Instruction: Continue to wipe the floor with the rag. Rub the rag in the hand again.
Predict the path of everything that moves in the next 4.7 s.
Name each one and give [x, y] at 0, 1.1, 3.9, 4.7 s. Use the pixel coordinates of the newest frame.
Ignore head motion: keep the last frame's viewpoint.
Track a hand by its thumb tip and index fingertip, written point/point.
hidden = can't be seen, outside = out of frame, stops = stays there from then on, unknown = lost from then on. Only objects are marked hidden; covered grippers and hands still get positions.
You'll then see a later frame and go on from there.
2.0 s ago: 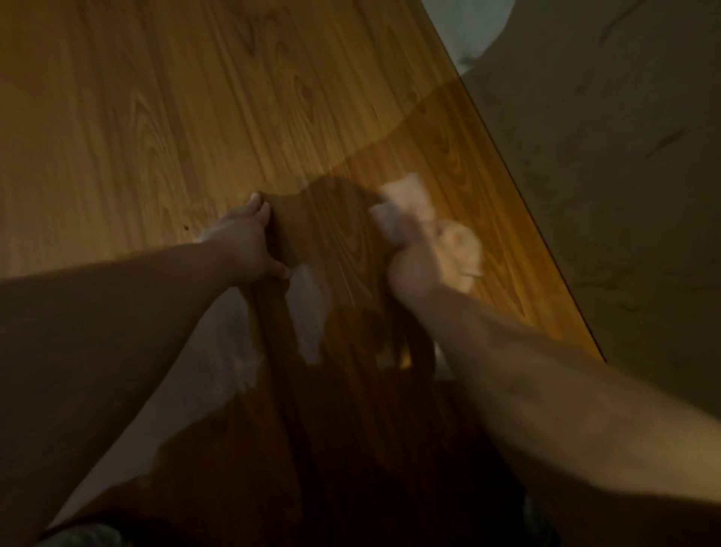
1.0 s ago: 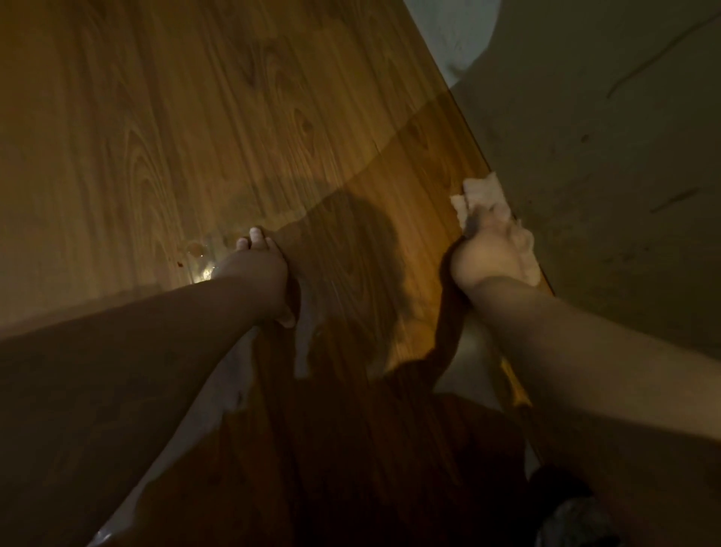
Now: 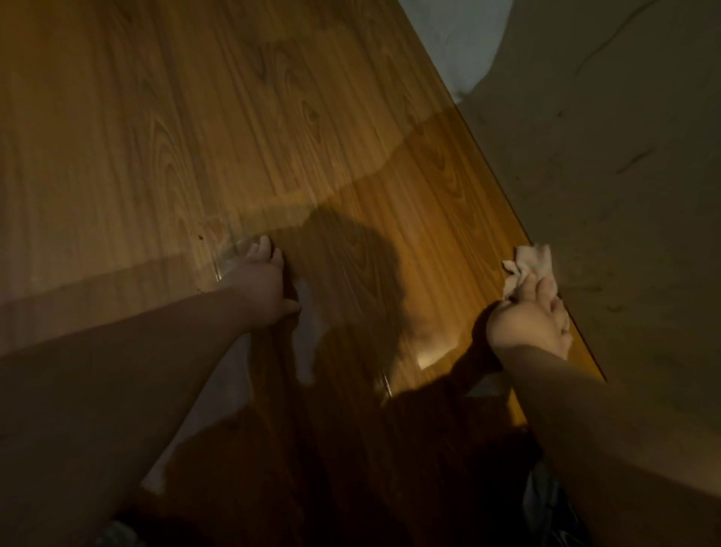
crumpled pinkish-beige rag: [534, 277] [282, 274] [222, 366] outside
left hand: [300, 303]/[273, 244] [234, 279]/[233, 243] [255, 391]/[233, 335] outside
right hand: [508, 298]/[533, 271] [307, 218]/[292, 181] [318, 325]/[321, 297] outside

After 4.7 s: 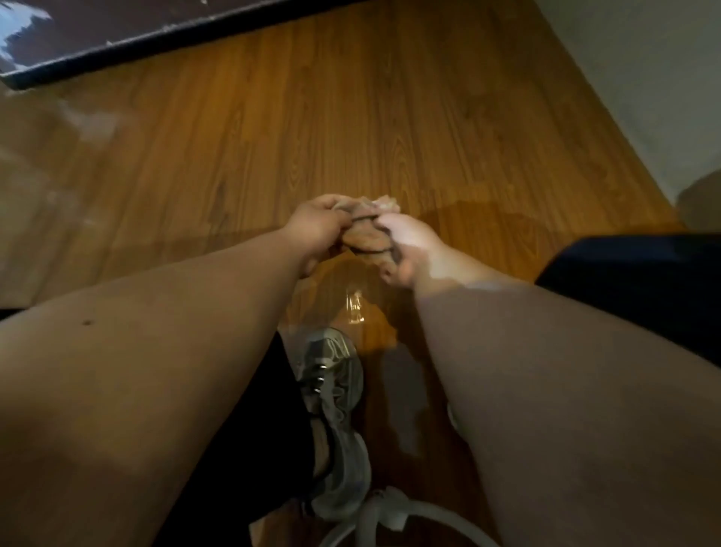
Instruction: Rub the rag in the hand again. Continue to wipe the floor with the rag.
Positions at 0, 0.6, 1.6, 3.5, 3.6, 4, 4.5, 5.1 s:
crumpled pinkish-beige rag: [367, 228] [333, 265] [228, 237] hidden [201, 296] [231, 284] [336, 218] [429, 181]
left hand: [350, 218]/[363, 207] [339, 280]/[340, 258] [251, 250]/[241, 233] unknown
right hand: [367, 222]/[356, 228] [357, 250]/[354, 247] [363, 223]/[369, 202] [345, 258]/[347, 233] [342, 259]/[346, 233] [335, 256]/[344, 235] [341, 212]/[339, 217] [441, 169]/[443, 175]

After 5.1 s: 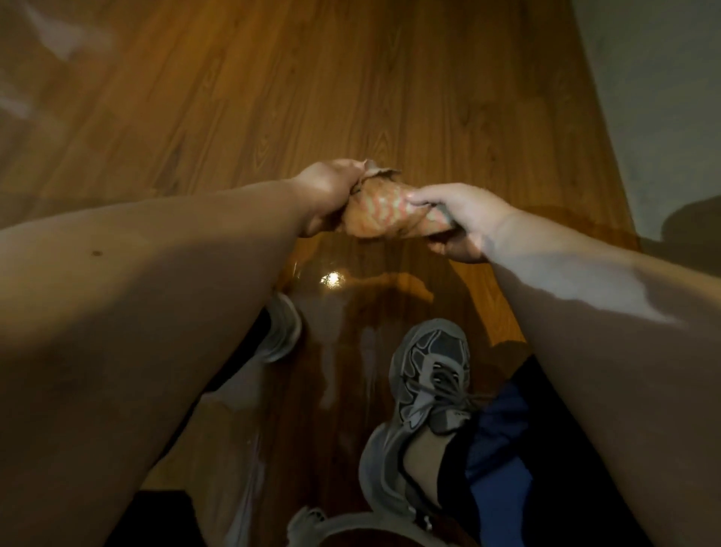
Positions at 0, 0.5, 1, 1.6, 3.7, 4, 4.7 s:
crumpled pinkish-beige rag: [386, 210] [382, 187] [427, 174] [433, 159] [487, 197] [533, 197] [523, 179]
left hand: [361, 162]/[380, 176] [395, 164]/[402, 162] [351, 152]/[353, 150] [339, 160]/[345, 131] [396, 168]/[412, 151] [409, 175]/[413, 156] [425, 166]/[430, 145]
right hand: [401, 201]/[403, 207] [379, 213]/[381, 215] [417, 168]/[420, 177] [417, 165]/[419, 162] [479, 210]/[476, 200] [516, 203]/[522, 196] [511, 187]/[516, 176]

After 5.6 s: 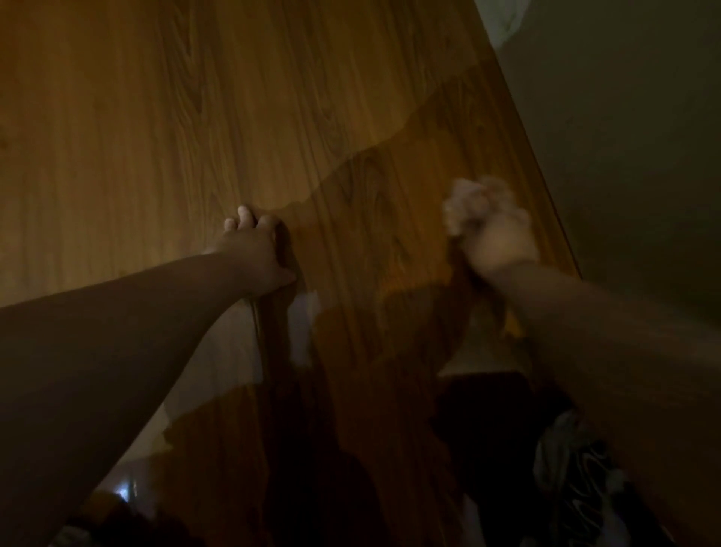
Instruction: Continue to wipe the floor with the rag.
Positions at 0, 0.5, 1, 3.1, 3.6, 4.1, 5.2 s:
crumpled pinkish-beige rag: [480, 205] [386, 201] [361, 212] [521, 227] [286, 350] [266, 350] [312, 242]
left hand: [293, 273]/[275, 210] [292, 273]/[276, 205] [307, 267]/[284, 208] [269, 325]/[260, 249] [194, 275]/[204, 277] [167, 356]/[181, 341] [328, 278]/[342, 243]
right hand: [465, 227]/[472, 211] [382, 227]/[375, 205] [363, 242]/[345, 208] [482, 249]/[494, 224] [314, 365]/[275, 343] [265, 376]/[242, 342] [377, 249]/[399, 212]

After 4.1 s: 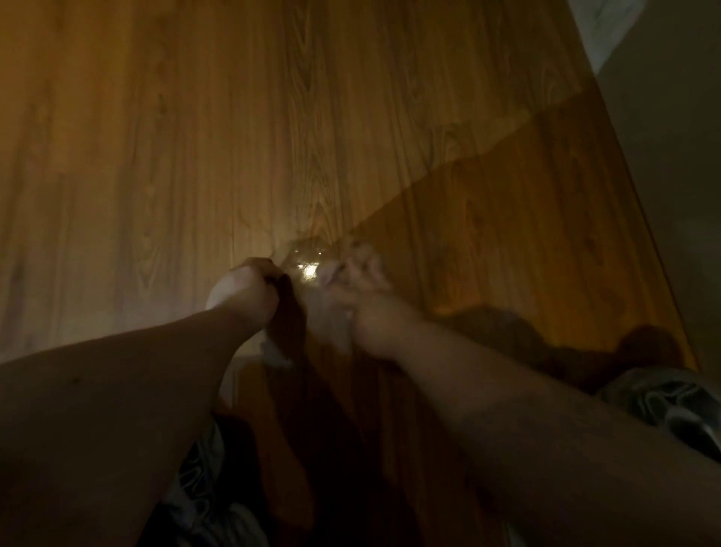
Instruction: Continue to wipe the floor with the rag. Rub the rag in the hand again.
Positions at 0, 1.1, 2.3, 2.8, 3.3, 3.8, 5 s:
crumpled pinkish-beige rag: [349, 282] [393, 200] [314, 157] [134, 241] [233, 267] [337, 294] [232, 293]
left hand: [272, 276]/[280, 269] [405, 231]/[419, 203] [339, 181]/[329, 148] [164, 247]/[143, 240] unknown
right hand: [347, 303]/[329, 274] [451, 210]/[474, 180] [431, 203]/[450, 176] [410, 226]/[427, 194] [397, 288]/[399, 249] [392, 292]/[399, 250] [233, 286]/[225, 300]

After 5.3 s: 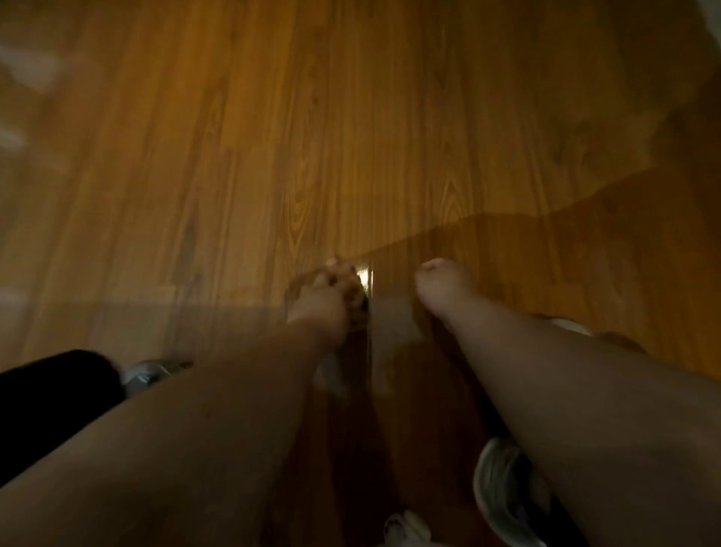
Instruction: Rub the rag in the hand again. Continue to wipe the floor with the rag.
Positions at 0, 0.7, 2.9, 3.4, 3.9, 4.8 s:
crumpled pinkish-beige rag: [338, 286] [275, 272] hidden [317, 132] [346, 154] [359, 191]
left hand: [348, 308]/[353, 281] [299, 290]/[294, 266] unknown
right hand: [416, 272]/[414, 271] [371, 235]/[376, 205] [376, 184]/[396, 160] [376, 186]/[399, 162] [374, 186]/[393, 160] [369, 186]/[361, 162]

